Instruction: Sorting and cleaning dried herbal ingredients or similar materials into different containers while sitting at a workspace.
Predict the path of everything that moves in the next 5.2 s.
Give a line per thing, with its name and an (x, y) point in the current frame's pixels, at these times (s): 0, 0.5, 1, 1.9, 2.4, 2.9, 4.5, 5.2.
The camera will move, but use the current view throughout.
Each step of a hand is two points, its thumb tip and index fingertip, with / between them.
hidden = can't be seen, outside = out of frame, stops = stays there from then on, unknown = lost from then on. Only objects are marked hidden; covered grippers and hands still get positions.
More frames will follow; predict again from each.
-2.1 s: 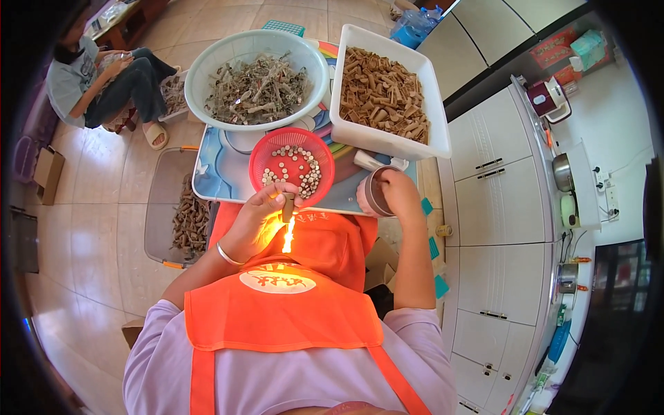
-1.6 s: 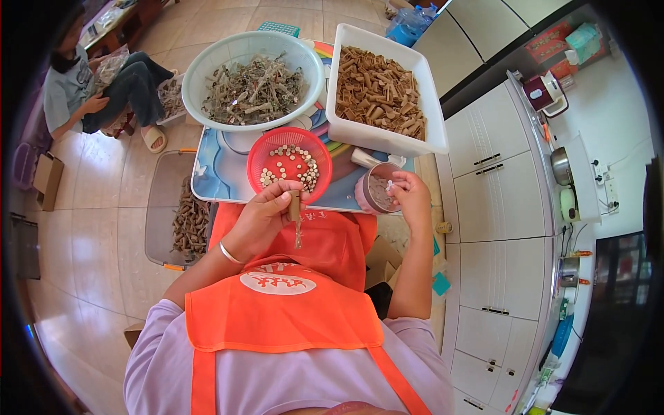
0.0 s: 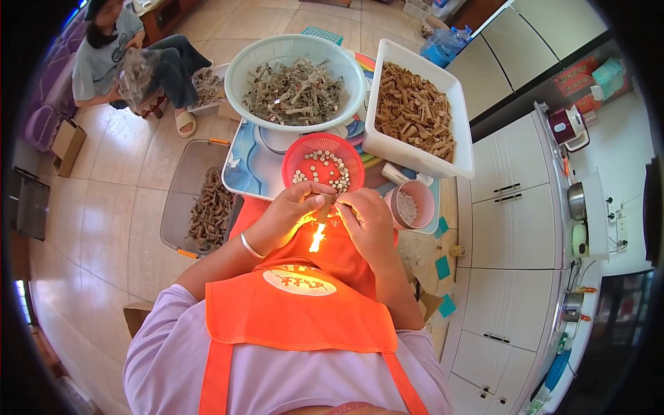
assembled brown light-up stick: (325, 209) (324, 212) (251, 190) hidden hidden hidden hidden hidden
shallow translucent white tray: hidden hidden hidden hidden hidden hidden (123, 225) (161, 195)
left hand: (323, 195)/(332, 191) (324, 200)/(335, 198) (238, 174)/(252, 163) (180, 204)/(182, 211) (164, 220)/(165, 225) (110, 211)/(112, 213) (134, 259)/(130, 255) (164, 222)/(163, 215)
right hand: (340, 206)/(342, 199) (337, 208)/(339, 202) (424, 202)/(426, 199) (429, 216)/(436, 194) (593, 241)/(613, 235) (596, 243)/(610, 234) (285, 241)/(282, 232) (301, 258)/(302, 253)

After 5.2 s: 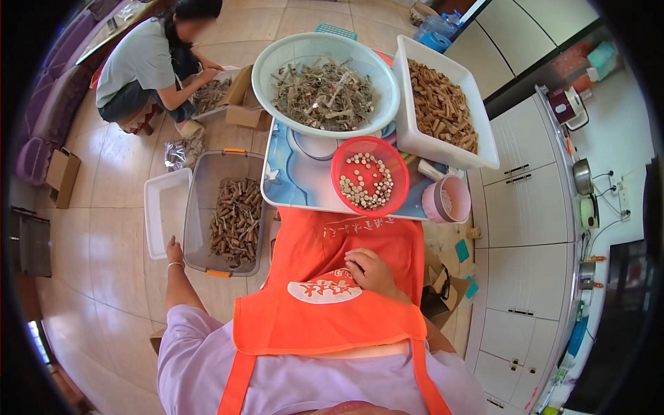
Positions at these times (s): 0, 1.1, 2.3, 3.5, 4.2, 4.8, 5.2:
shallow translucent white tray: (169, 213) (206, 185) stops
brown plastic half shell: hidden hidden (312, 208) (396, 221) (378, 209) (385, 209) (389, 213)
small circuit strip with clear LED tip: hidden hidden hidden (421, 205) (382, 211) (391, 211) (396, 213)
left hand: (177, 241)/(174, 234) (348, 207)/(356, 204) (308, 199)/(314, 187) (392, 221)/(406, 210) (376, 208)/(386, 193) (382, 212)/(392, 199) (388, 218)/(394, 207)
right hand: (350, 263)/(349, 257) (443, 109)/(446, 107) (314, 101)/(313, 94) (438, 183)/(441, 176) (387, 212)/(387, 205) (395, 217)/(399, 211) (396, 220)/(403, 215)

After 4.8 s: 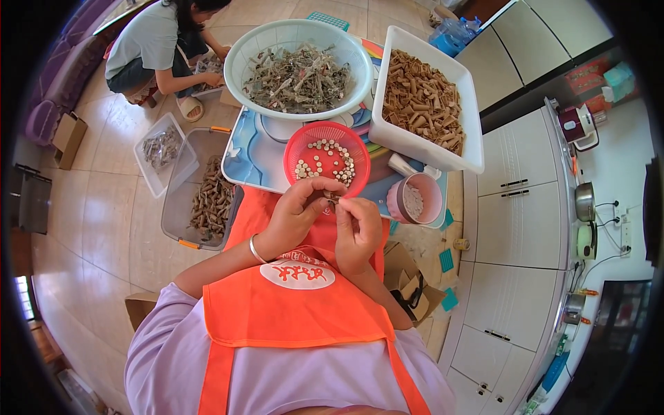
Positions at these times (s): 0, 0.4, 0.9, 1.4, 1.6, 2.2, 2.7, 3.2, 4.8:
brown plastic half shell: (329, 196) (332, 201) (332, 207) (325, 201) (327, 202) (321, 202) (317, 201) (317, 200) (302, 197)
small circuit strip with clear LED tip: (335, 199) (338, 202) (337, 206) (335, 202) (331, 200) (325, 206) (320, 204) (321, 205) (302, 208)
left hand: (326, 200)/(337, 187) (330, 206)/(339, 196) (327, 202)/(333, 201) (320, 200)/(325, 188) (319, 205)/(326, 187) (320, 206)/(328, 193) (320, 205)/(324, 191) (310, 194)/(317, 182) (296, 181)/(308, 175)
right hand: (339, 206)/(343, 200) (338, 210)/(342, 204) (340, 211)/(343, 206) (337, 210)/(340, 206) (335, 209)/(338, 202) (328, 213)/(331, 205) (329, 213)/(330, 202) (330, 217)/(331, 207) (312, 199)/(307, 190)

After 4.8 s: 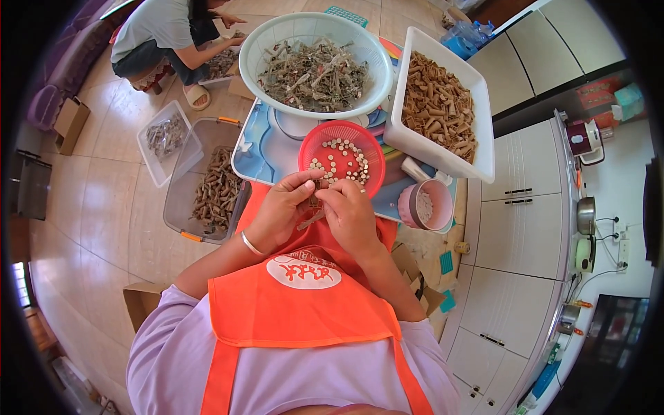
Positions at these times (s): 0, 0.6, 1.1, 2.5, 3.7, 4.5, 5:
brown plastic half shell: (316, 197) (315, 203) (312, 205) (303, 201) (320, 216) (321, 196) (316, 191)
small circuit strip with clear LED tip: (315, 209) (315, 211) (313, 213) (305, 209) (319, 225) (321, 205) (315, 199)
left hand: (310, 181)/(322, 175) (313, 188)/(325, 182) (310, 192)/(320, 186) (300, 189)/(306, 182) (319, 204)/(322, 196) (319, 186)/(328, 179) (312, 178)/(319, 173)
right hand: (326, 201)/(322, 191) (325, 195)/(328, 180) (342, 168)/(341, 161) (321, 162)/(321, 159) (326, 209)/(330, 195) (444, 110)/(446, 104) (432, 88)/(430, 79)

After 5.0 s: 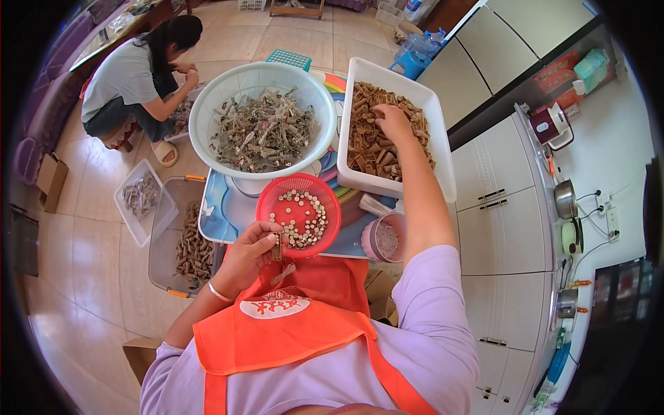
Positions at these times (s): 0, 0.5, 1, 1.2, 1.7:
brown plastic half shell: (277, 246) (292, 237) (302, 236) (298, 243) (293, 242)
small circuit strip with clear LED tip: (278, 254) (295, 245) (306, 246) (301, 252) (298, 257)
brown plastic half shell: hidden (363, 155) (316, 222) (308, 229) (299, 233)
left hand: (272, 235)/(278, 228) (287, 225)/(294, 218) (297, 223)/(304, 213) (299, 232)/(301, 217) (303, 242)/(298, 224)
right hand: (385, 117)/(382, 108) (374, 157)/(371, 142) (321, 232)/(328, 222) (314, 241)/(321, 228) (305, 251)/(311, 237)

